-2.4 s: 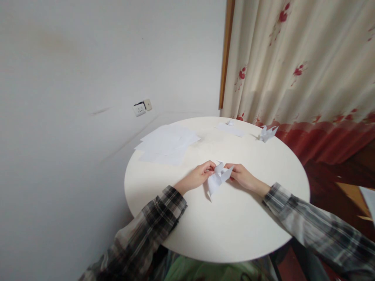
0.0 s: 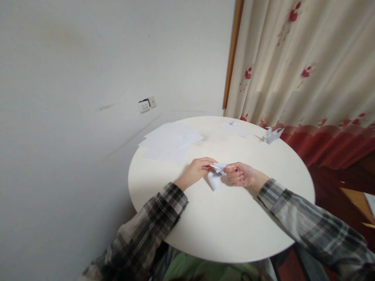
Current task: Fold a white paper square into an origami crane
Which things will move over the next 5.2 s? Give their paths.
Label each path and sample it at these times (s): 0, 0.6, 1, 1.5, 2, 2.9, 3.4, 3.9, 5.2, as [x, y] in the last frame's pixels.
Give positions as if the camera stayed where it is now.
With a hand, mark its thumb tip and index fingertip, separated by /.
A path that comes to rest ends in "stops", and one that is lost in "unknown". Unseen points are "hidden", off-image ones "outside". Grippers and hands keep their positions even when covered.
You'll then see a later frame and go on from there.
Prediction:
white origami crane: [216, 173] [216, 166] [218, 168] [215, 169] [213, 168] [219, 165] [223, 161] [222, 159] [221, 169]
left hand: [212, 169]/[218, 170] [216, 169]/[215, 169] [216, 178]/[218, 176] [214, 170]/[214, 171] [211, 167]/[210, 169] [217, 165]/[214, 164] [217, 169]/[215, 159] [218, 165]/[213, 163] [215, 168]/[215, 160]
right hand: [224, 170]/[235, 170] [232, 160]/[232, 159] [235, 169]/[227, 166] [227, 163]/[227, 169] [225, 163]/[225, 166] [221, 171]/[220, 167] unknown

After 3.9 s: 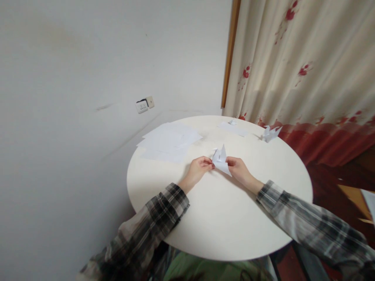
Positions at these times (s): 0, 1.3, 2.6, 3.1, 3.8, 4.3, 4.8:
white origami crane: [220, 160] [219, 170] [218, 168] [218, 169] [225, 159] [277, 133] [282, 140]
left hand: [217, 166]/[212, 164] [214, 170]/[214, 162] [211, 173]/[208, 173] [211, 174]/[207, 175] [211, 164]/[210, 161] [212, 160]/[212, 160] [213, 159]/[212, 159]
right hand: [221, 167]/[219, 166] [222, 167]/[224, 168] [227, 167]/[224, 168] [226, 171]/[226, 171] [231, 159]/[231, 161] [285, 137]/[282, 137] [287, 145]/[284, 144]

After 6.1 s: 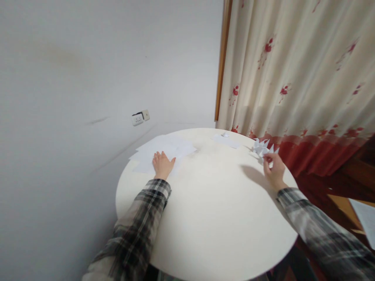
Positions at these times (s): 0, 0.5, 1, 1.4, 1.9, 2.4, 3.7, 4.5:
white paper sheet: [168, 152] [169, 153] [182, 158] [213, 177] [219, 191] [223, 194] [240, 212] [237, 215]
left hand: [174, 158]/[163, 153] [167, 159]/[166, 161] [199, 163]/[198, 165] [234, 187]/[236, 186] [220, 187]/[217, 172] [247, 228]/[250, 204] [215, 192]/[216, 177] [211, 190]/[213, 175]
right hand: [266, 161]/[264, 158] [228, 168]/[223, 167] [223, 165]/[221, 156] [221, 168]/[220, 167] [225, 168]/[225, 157] [226, 168]/[228, 156] [226, 177]/[220, 176] [229, 200]/[218, 198]

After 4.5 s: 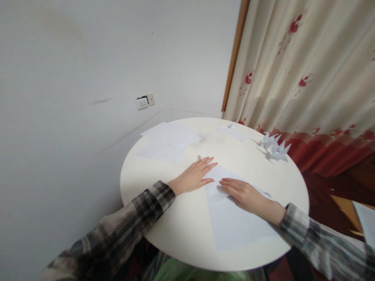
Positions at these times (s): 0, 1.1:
right hand: [231, 193]/[219, 190] [224, 207]/[211, 205]

